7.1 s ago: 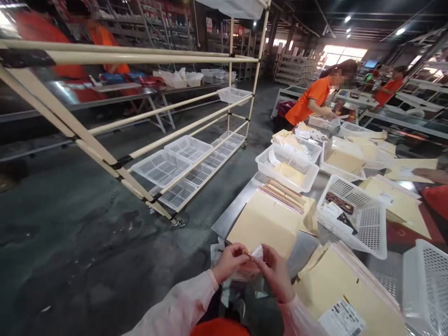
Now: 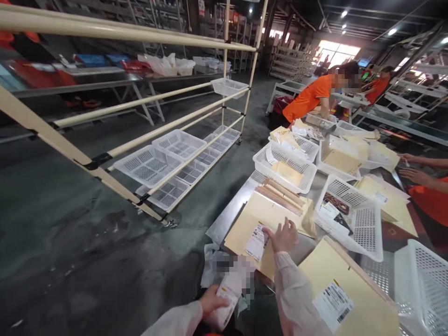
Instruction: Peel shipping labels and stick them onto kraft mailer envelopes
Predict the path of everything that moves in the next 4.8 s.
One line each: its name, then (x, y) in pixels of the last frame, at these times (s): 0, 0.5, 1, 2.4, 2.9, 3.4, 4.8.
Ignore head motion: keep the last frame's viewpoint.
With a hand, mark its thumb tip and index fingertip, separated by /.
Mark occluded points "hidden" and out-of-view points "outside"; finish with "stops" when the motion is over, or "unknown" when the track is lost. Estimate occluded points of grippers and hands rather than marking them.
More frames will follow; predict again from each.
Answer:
strip of shipping labels: (228, 295) (225, 289) (261, 290) (230, 288) (232, 287) (258, 287) (218, 289)
kraft mailer envelope: (262, 233) (281, 238) (351, 314) (351, 314) hidden hidden hidden
kraft mailer envelope: hidden hidden (267, 233) (264, 235) (313, 256) (357, 318) (357, 318)
left hand: (231, 306)/(230, 298) (229, 301)/(227, 297) (260, 309)/(259, 290) (225, 308)/(222, 302) (236, 287)/(235, 284) (260, 303)/(261, 280) (215, 303)/(216, 301)
right hand: (270, 224)/(284, 221) (311, 238)/(322, 237) (280, 285)/(278, 276) (272, 223)/(297, 221) (349, 259)/(358, 263) (272, 281)/(267, 279) (272, 225)/(300, 231)

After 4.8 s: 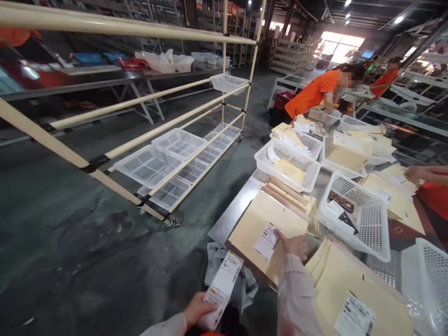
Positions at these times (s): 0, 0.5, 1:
strip of shipping labels: (222, 289) (230, 274) hidden
kraft mailer envelope: (268, 236) (331, 262) outside
left hand: (220, 304)/(221, 301) (232, 278)/(231, 272) unknown
right hand: (276, 224)/(305, 229) (367, 266)/(377, 266) (323, 298)/(318, 291)

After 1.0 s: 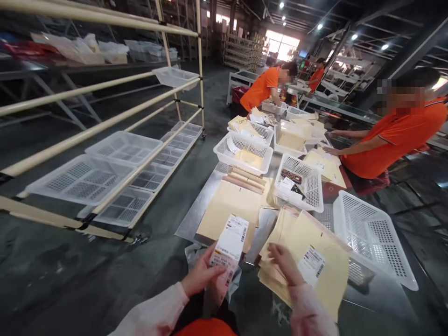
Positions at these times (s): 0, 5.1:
right hand: (271, 247)/(271, 245) (231, 210)/(234, 211)

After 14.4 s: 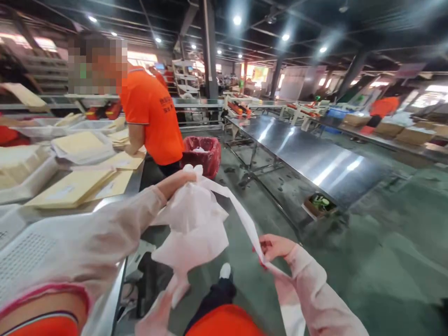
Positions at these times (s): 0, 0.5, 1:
white label backing paper: (195, 224) (207, 162) (219, 126)
right hand: (265, 263)/(255, 250) (255, 184)/(254, 189) (247, 139)/(248, 144)

